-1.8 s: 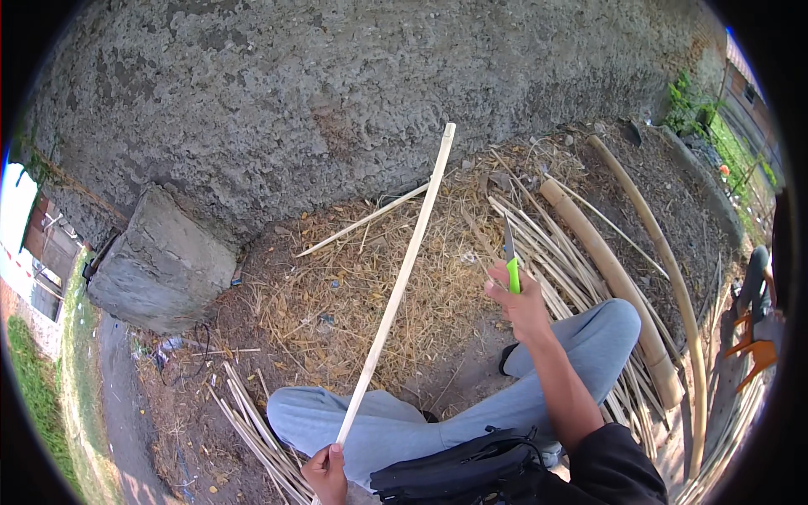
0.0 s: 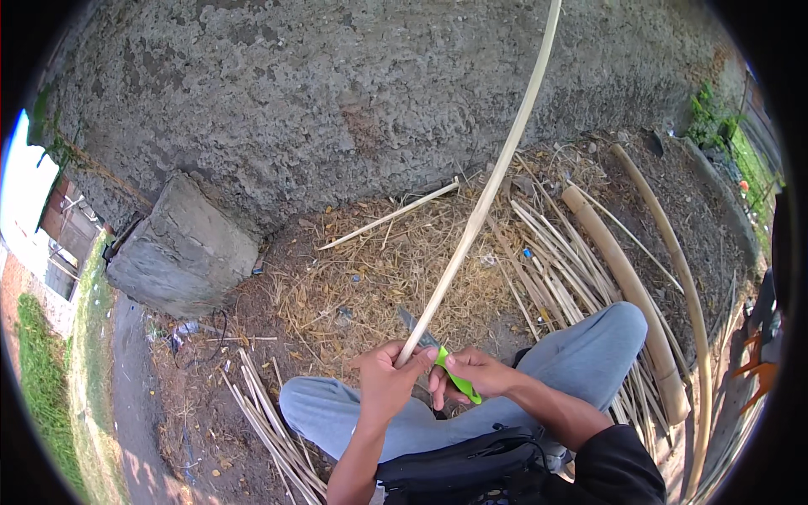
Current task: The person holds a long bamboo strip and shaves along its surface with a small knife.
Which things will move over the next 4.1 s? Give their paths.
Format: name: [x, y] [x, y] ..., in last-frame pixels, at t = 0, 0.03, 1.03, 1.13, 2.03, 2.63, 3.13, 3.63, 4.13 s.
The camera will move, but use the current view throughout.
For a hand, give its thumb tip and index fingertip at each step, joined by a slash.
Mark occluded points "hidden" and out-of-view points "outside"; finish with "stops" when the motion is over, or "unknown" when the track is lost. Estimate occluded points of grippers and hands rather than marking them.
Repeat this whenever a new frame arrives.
long pale bamboo strip: [475, 225] [481, 226] [459, 215] [455, 216] [453, 215] [460, 234] [439, 273] [429, 308] [426, 310]
small knife with green handle: [441, 355] [441, 354] [440, 355] [440, 355] [440, 360] [470, 326] [508, 293] [458, 324] [462, 323]
left hand: [433, 352]/[424, 354] [432, 351]/[423, 355] [421, 351]/[424, 355] [420, 350]/[425, 355] [417, 347]/[415, 363] [403, 357]/[403, 355] [370, 378]/[365, 382] [364, 404]/[362, 407] [361, 415]/[359, 417]
right hand: [447, 358]/[431, 389] [446, 358]/[431, 390] [447, 355]/[433, 390] [449, 355]/[434, 391] [448, 358]/[437, 397] [479, 319]/[453, 363] [505, 303]/[493, 306] [458, 332]/[463, 324] [459, 333]/[465, 330]

